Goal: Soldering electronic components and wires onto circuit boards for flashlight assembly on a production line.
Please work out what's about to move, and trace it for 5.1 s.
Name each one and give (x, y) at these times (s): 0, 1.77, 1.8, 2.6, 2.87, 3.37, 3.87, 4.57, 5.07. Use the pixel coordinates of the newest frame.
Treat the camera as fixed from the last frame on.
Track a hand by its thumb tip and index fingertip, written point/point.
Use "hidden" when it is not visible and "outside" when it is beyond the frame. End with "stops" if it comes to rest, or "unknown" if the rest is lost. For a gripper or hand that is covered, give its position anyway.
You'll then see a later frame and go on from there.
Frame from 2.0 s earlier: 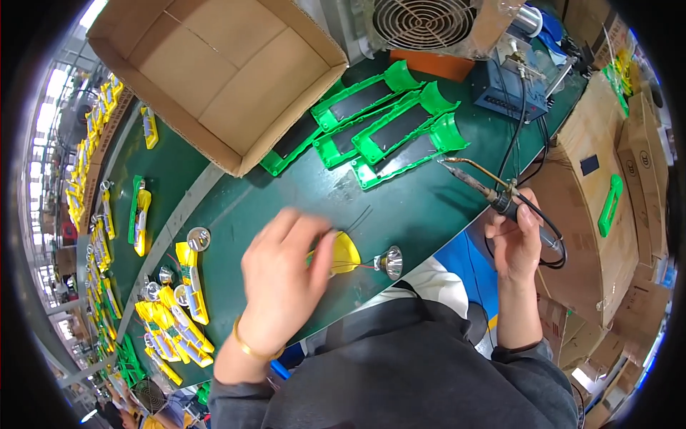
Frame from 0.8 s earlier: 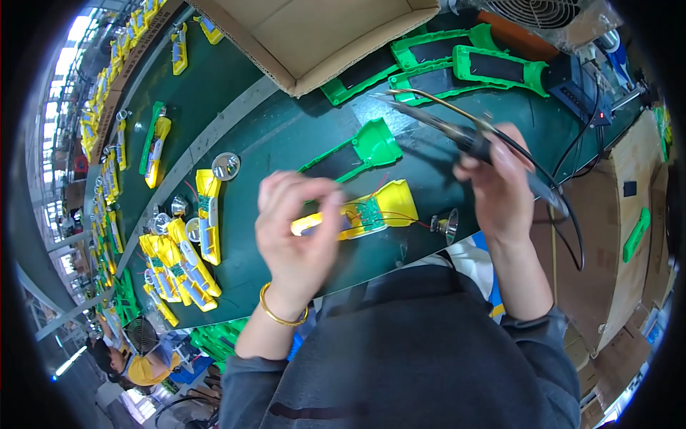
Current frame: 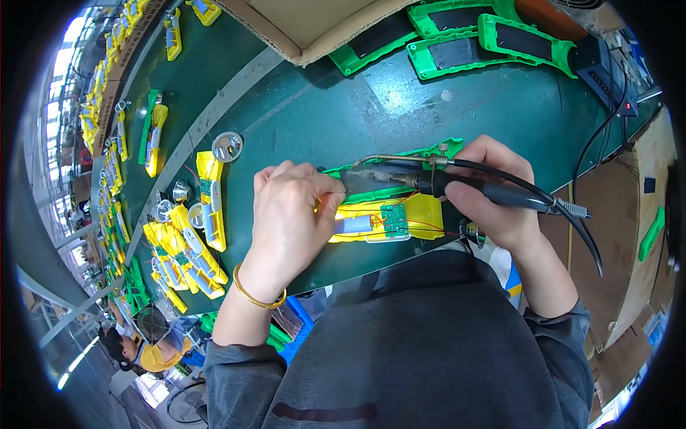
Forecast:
soldering iron with solder feed tube: (439, 182) (466, 163) (474, 156) (499, 146) (521, 145) (559, 162) (536, 152) (543, 144) (537, 143)
green flashlight shell with black panel: (386, 174) (399, 171) (400, 169) (449, 147) stops
left hand: (331, 198)/(334, 196) (338, 186)/(337, 190) (338, 187)/(337, 190) (424, 199)/(431, 179) (425, 177)/(425, 166) (435, 168)/(438, 160) (439, 159)/(440, 156) (444, 156)/(443, 154) (453, 151)/(451, 157)
right hand: (446, 189)/(456, 178) (470, 174)/(476, 160) (479, 167)/(484, 154) (523, 145)/(508, 139) (548, 146)/(530, 139) (574, 163)/(572, 153) (544, 161)/(549, 149) (550, 157)/(558, 143) (546, 156)/(552, 142)

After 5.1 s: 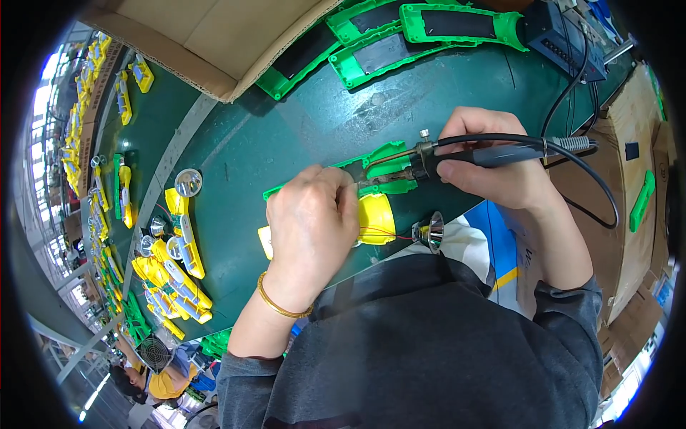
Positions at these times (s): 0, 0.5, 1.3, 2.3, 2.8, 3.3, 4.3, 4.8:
soldering iron with solder feed tube: (431, 162) (477, 146) (487, 138) (492, 126) (493, 130) (484, 128) (494, 127) (443, 242)
green flashlight shell with black panel: (347, 171) (347, 171) (347, 171) (130, 142) (121, 175) stops
yellow flashlight shell with circuit board: (361, 223) (361, 223) (361, 223) (138, 154) (133, 170) (130, 182) stops
yellow flashlight shell with circuit board: hidden hidden hidden (166, 25) (166, 25) (155, 43) (193, 247) (351, 203)
yellow flashlight shell with circuit board: hidden hidden hidden (158, 41) (158, 41) (149, 54) (169, 226) (180, 241)
left hand: (344, 187)/(343, 192) (346, 185)/(346, 190) (325, 182)/(323, 164) (148, 177)/(123, 147) (149, 77)/(132, 78) (178, 44)/(148, 54) (218, 263)/(197, 244) (336, 236)/(331, 201)
right hand: (444, 174)/(450, 157) (497, 142)/(492, 137) (510, 139)/(491, 134) (512, 130)/(499, 120) (510, 131)/(501, 123) (505, 132)/(494, 126) (513, 134)/(499, 120) (488, 258)/(468, 196)

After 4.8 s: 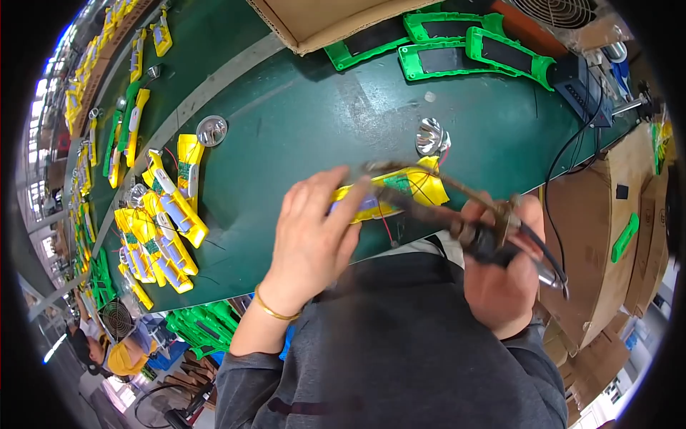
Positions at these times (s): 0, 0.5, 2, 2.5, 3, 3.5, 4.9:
soldering iron with solder feed tube: (485, 241) (435, 153) (462, 169) (460, 171) (457, 174) (458, 174) (487, 190)
yellow flashlight shell with circuit board: (384, 194) (396, 196) (419, 208) stops
left hand: (351, 228)/(356, 190) (382, 220)/(391, 206) (392, 208)/(391, 204) (392, 210)/(391, 207) (385, 211)/(372, 177) (390, 235)/(396, 225) (387, 219)/(391, 211)
right hand: (529, 257)/(508, 203) (461, 159)/(447, 149) (499, 180)/(476, 171) (489, 176)/(470, 167) (486, 179)/(470, 171) (485, 180)/(468, 171) (514, 205)/(500, 187)

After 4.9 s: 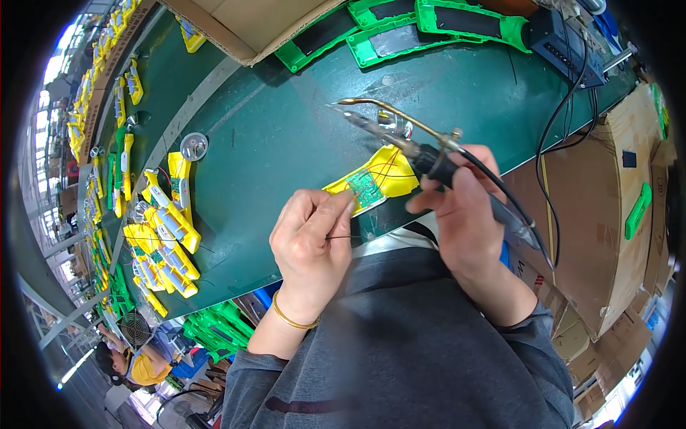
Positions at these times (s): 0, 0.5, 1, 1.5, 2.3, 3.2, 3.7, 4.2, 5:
soldering iron with solder feed tube: (434, 163) (466, 204) (441, 216) (439, 215) (385, 148) (447, 138) (497, 177) (489, 189) (540, 154)
yellow flashlight shell with circuit board: (360, 190) (363, 189) (359, 188) (361, 188) (369, 191) (378, 184) (383, 181) (388, 178) (384, 175)
left hand: (347, 207)/(347, 199) (349, 204)/(348, 201) (346, 199)/(343, 202) (349, 202)/(344, 205) (355, 203)/(348, 201) (369, 210)/(368, 204) (374, 204)/(372, 200) (384, 199)/(380, 196) (384, 192)/(387, 191)
right hand: (468, 174)/(450, 158) (476, 213)/(481, 197) (445, 228)/(461, 214) (447, 227)/(461, 214) (412, 152)/(405, 140) (481, 142)/(462, 133) (514, 184)/(514, 169) (503, 199)/(514, 180) (551, 145)/(538, 142)

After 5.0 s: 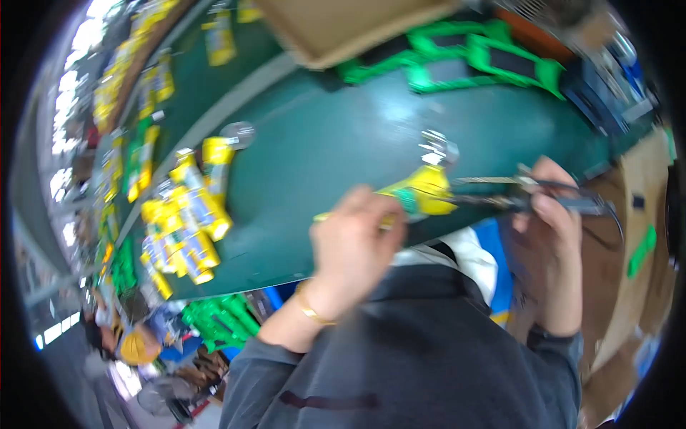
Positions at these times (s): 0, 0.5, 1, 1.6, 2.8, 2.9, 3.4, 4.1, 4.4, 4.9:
soldering iron with solder feed tube: (531, 203) (539, 176) (537, 156) (542, 159) (511, 131) (508, 131) (506, 133) (498, 129) (500, 124) (500, 118)
yellow flashlight shell with circuit board: (199, 197) (199, 197) (199, 197) (199, 197) (197, 182) (198, 182) (192, 180) (194, 183) (192, 195) (195, 195)
left hand: (392, 216)/(395, 215) (410, 221)/(402, 220) (238, 216)/(226, 217) (368, 242)/(361, 209) (224, 196)/(218, 189) (220, 199)/(217, 192) (219, 189)/(207, 172) (225, 198)/(205, 181) (218, 216)/(161, 214) (214, 222)/(175, 212)
right hand: (540, 198)/(532, 192) (554, 174)/(543, 164) (553, 159)/(539, 139) (557, 164)/(543, 146) (528, 135)/(513, 120) (526, 133)/(510, 120) (523, 134)/(507, 121) (516, 129)/(500, 117) (514, 123)/(498, 114) (518, 119)/(500, 110)

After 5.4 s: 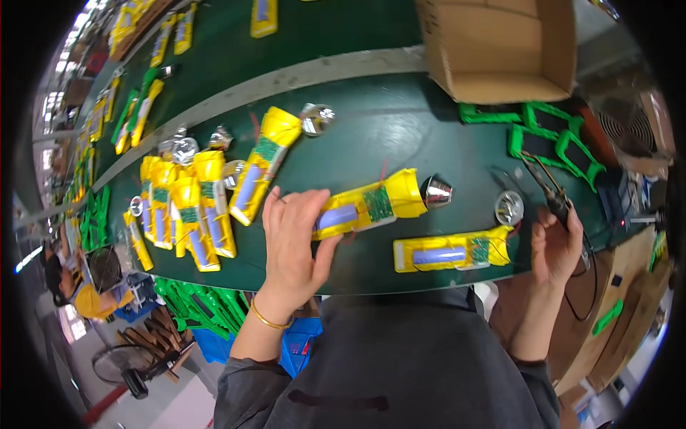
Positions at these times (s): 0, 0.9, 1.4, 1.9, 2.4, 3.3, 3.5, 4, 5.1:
soldering iron with solder feed tube: (560, 207) (562, 222) (558, 221) (558, 222) (560, 225) (560, 226) (561, 229) (563, 234) (520, 239)
yellow flashlight shell with circuit board: (366, 207) (373, 195) (374, 198) (375, 198) (376, 198) stops
left hand: (335, 235)/(327, 194) (351, 218)/(349, 214) (343, 211)/(339, 211) (347, 214)/(342, 211) (350, 211)/(334, 191) (366, 209)/(367, 207) (370, 213)/(372, 208) (419, 287)/(433, 282) (463, 263)/(467, 255)
right hand: (574, 215)/(563, 198) (576, 230)/(568, 210) (572, 231)/(563, 210) (572, 232)/(563, 211) (574, 233)/(566, 216) (572, 236)/(565, 216) (573, 238)/(566, 218) (578, 246)/(570, 226) (532, 247)/(529, 237)

